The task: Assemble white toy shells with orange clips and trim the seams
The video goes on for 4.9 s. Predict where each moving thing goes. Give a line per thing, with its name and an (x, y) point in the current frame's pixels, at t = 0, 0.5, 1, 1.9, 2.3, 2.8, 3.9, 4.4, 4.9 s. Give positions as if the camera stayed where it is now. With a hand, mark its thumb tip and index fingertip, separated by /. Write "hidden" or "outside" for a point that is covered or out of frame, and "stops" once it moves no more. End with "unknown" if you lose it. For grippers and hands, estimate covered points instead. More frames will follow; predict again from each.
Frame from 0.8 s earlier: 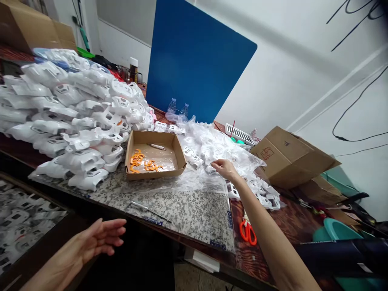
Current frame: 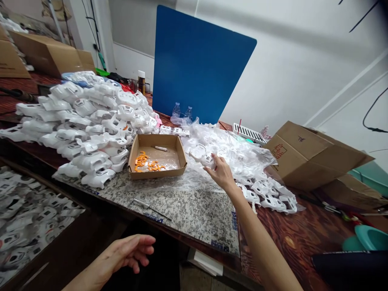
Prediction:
white toy shell without clip: (203, 157) (211, 203) (213, 215) (220, 218) stops
left hand: (143, 235)/(153, 241) (181, 248)/(187, 217) outside outside (113, 269)/(103, 273) unknown
right hand: (205, 168)/(211, 154) (221, 224)/(224, 198) (220, 236)/(225, 210) (229, 244)/(233, 219) outside outside outside outside outside

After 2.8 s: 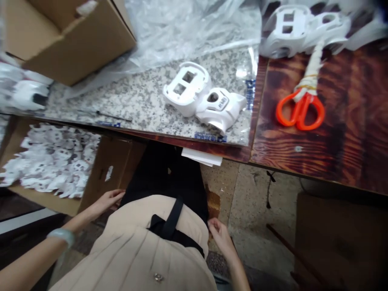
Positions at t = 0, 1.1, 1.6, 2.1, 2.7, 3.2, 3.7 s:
right hand: (207, 220)/(208, 227) (205, 211)/(212, 213) (207, 199)/(210, 195) (199, 200)/(204, 208) (201, 226)/(203, 235) (200, 224)/(201, 234) (210, 218)/(209, 224)

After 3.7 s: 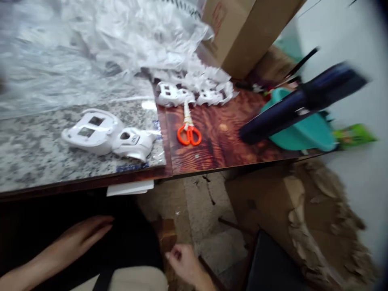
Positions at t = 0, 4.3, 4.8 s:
left hand: (110, 227)/(117, 222) outside/(122, 282) outside

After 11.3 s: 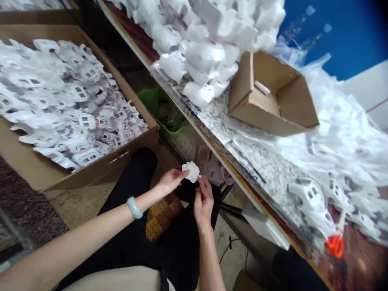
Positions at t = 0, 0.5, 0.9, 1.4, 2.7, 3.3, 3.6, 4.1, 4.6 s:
white tissue: (191, 171) (211, 198) (233, 228) (256, 282) outside outside outside outside outside
left hand: (189, 173)/(185, 175) (212, 205)/(207, 206) (235, 239)/(227, 236) (246, 280)/(238, 276) outside outside outside outside outside
right hand: (199, 190)/(197, 178) (219, 208)/(216, 199) (235, 238)/(232, 235) outside outside outside outside outside outside

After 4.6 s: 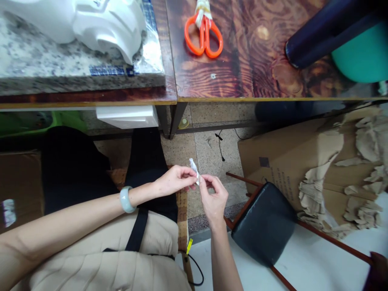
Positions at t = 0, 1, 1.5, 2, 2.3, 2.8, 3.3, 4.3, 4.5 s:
white tissue: (195, 171) (196, 169) (192, 169) (192, 178) (193, 176) (196, 172) (195, 163) stops
left hand: (201, 181)/(199, 183) (197, 176)/(193, 175) (192, 163)/(192, 168) (195, 173)/(192, 180) (196, 173)/(194, 177) (192, 170)/(193, 160) (199, 171)/(197, 170) (197, 175)/(196, 177) (196, 175)/(196, 177)
right hand: (202, 180)/(200, 179) (196, 188)/(190, 186) (197, 187)/(193, 186) (198, 177)/(196, 168) (203, 176)/(201, 177) (208, 177)/(204, 176) (201, 177)/(195, 170) (198, 179)/(196, 176) (199, 179)/(196, 177)

